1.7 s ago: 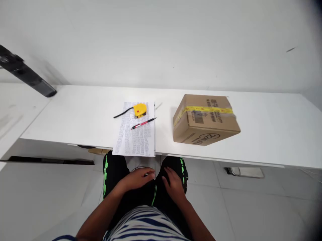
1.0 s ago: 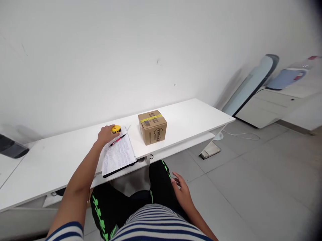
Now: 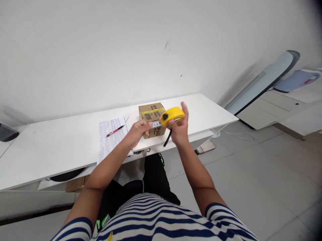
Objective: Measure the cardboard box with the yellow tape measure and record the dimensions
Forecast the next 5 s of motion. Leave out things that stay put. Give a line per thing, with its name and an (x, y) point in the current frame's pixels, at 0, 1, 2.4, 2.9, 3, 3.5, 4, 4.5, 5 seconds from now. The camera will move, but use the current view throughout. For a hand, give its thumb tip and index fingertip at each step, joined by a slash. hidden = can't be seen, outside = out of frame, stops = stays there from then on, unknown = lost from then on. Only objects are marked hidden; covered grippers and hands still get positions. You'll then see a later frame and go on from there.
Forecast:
yellow tape measure: (172, 116) (182, 111) (180, 142) (184, 152) (179, 150) (160, 146) (185, 131) (169, 119) (175, 121)
cardboard box with yellow tape: (152, 118) (152, 118) (152, 118) (139, 126) (141, 129) (144, 129) stops
left hand: (156, 127)/(148, 131) (141, 99)/(138, 106) (179, 127)/(173, 128) (135, 137)/(124, 122) (135, 141)/(126, 128) (150, 141)/(146, 146) (128, 121)/(123, 128) (138, 120)/(133, 129) (137, 120)/(131, 130)
right hand: (167, 123)/(175, 106) (174, 117)/(186, 110) (168, 141)/(172, 138) (176, 151)/(179, 149) (173, 149)/(175, 149) (152, 153)/(159, 139) (177, 137)/(183, 128) (166, 124)/(169, 116) (175, 126)/(176, 117)

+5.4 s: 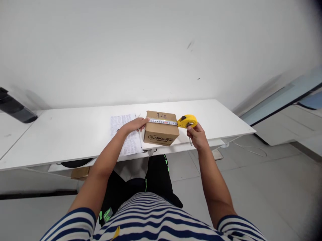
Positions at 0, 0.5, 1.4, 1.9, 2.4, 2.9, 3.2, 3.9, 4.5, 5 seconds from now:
yellow tape measure: (188, 121) (180, 141) (128, 129) (111, 125) (121, 128) stops
red and black pen: (127, 126) (127, 126) (124, 130) (146, 126) (149, 133) stops
left hand: (152, 120)/(144, 127) (139, 136)/(133, 142) unknown
right hand: (187, 128)/(189, 124) (176, 146)/(180, 135) (130, 130)/(128, 124) (139, 118)/(140, 122) (139, 130)/(143, 138) (139, 133)/(146, 137) stops

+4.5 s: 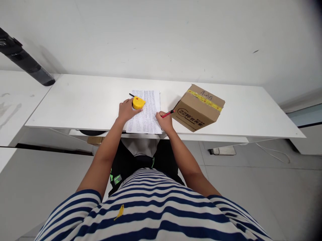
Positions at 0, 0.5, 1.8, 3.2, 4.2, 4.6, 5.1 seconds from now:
yellow tape measure: (138, 103) (138, 103) (138, 103) (195, 132) (240, 112) stops
red and black pen: (167, 114) (168, 114) (169, 114) (145, 102) stops
left hand: (143, 109)/(136, 99) (143, 109)/(136, 99) (143, 109)/(136, 98) (187, 137)/(182, 120) (198, 86)/(185, 93) (199, 90)/(186, 96) (200, 89)/(187, 97)
right hand: (157, 113)/(163, 119) (157, 113)/(163, 119) (158, 111)/(163, 118) (181, 136)/(203, 133) (238, 115)/(257, 111) (232, 116)/(252, 109) (233, 116)/(252, 109)

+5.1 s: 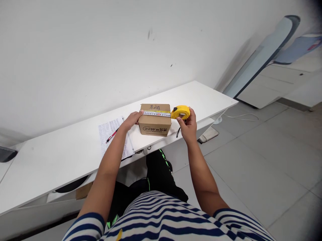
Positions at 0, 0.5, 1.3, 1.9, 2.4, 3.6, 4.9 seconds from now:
yellow tape measure: (181, 112) (180, 121) (150, 131) (152, 130) (160, 147) (166, 138) (174, 110)
cardboard box with yellow tape: (155, 120) (155, 120) (155, 120) (155, 120) (155, 120) (145, 126) (144, 126)
left hand: (145, 110)/(142, 117) (142, 108)/(137, 113) (165, 104)/(159, 108) (165, 107)/(161, 109) (168, 113)/(165, 113) (141, 139)/(130, 127) (120, 118)/(118, 123)
right hand: (177, 118)/(187, 107) (174, 126)/(185, 118) (141, 135)/(154, 120) (142, 134)/(156, 120) (151, 146)/(162, 139) (158, 141)/(169, 135) (174, 113)/(180, 101)

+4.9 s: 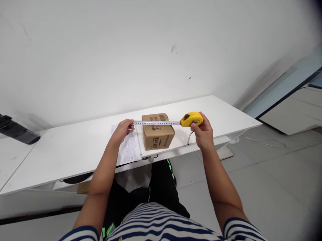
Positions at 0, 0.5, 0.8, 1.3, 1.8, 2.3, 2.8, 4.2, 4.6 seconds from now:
yellow tape measure: (192, 120) (179, 117) (178, 117) (178, 117) (179, 118) (177, 127) stops
left hand: (136, 120)/(133, 125) (145, 121)/(140, 124) unknown
right hand: (190, 123)/(198, 112) (178, 120)/(182, 110) (179, 120)/(182, 110) (179, 121)/(182, 110) (179, 122)/(182, 113) (177, 130)/(179, 125) stops

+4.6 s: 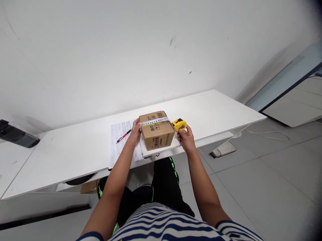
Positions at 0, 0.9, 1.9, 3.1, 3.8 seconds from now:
yellow tape measure: (180, 125) (182, 122) (182, 110) (147, 123) (98, 136)
right hand: (179, 129)/(182, 124) (182, 126)/(186, 120) (184, 115)/(185, 107) (151, 127)/(150, 117) (129, 132)/(127, 129)

